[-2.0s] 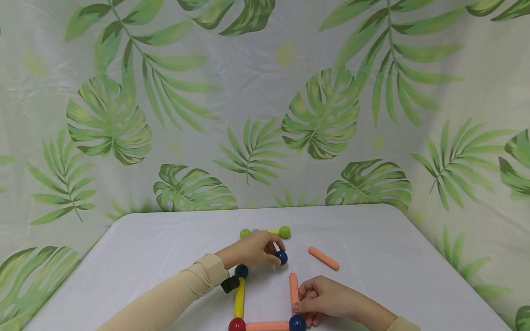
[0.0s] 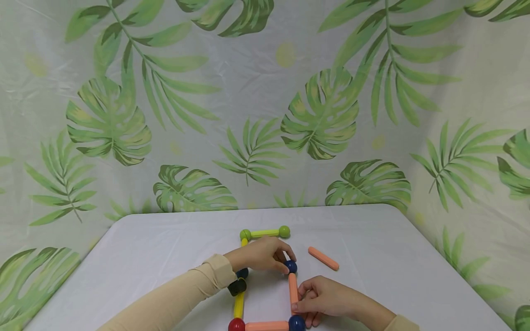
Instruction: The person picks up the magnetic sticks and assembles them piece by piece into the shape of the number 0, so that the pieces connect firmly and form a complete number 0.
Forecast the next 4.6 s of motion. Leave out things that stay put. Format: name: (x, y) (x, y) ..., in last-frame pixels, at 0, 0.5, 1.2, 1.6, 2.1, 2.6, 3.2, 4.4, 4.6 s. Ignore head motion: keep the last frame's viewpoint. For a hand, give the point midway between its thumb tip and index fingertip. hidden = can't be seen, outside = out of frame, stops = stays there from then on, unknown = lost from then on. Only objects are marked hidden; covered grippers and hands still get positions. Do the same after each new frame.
salmon-orange magnetic stick: (324, 258) (324, 258) (324, 258) (324, 258) (324, 258) (324, 258) (323, 259) (317, 252) (312, 247)
left hand: (295, 266) (296, 266) (294, 264) (286, 247) (269, 230) (263, 229) (266, 232) stops
right hand: (296, 303) (297, 304) (301, 303) (308, 288) (318, 264) (326, 250) (326, 251) (320, 250) (315, 245)

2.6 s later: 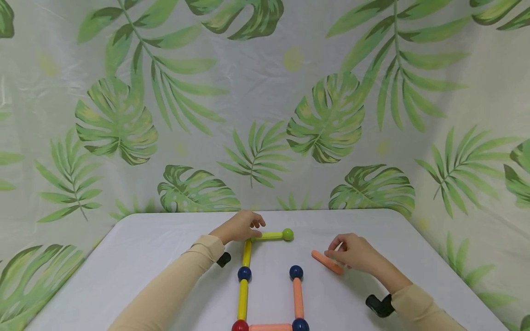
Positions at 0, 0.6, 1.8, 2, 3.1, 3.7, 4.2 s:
salmon-orange magnetic stick: (327, 262) (327, 263) (321, 255) (315, 251) (296, 248) (295, 251) (294, 251)
right hand: (330, 253) (330, 255) (323, 253) (319, 249) (299, 248) stops

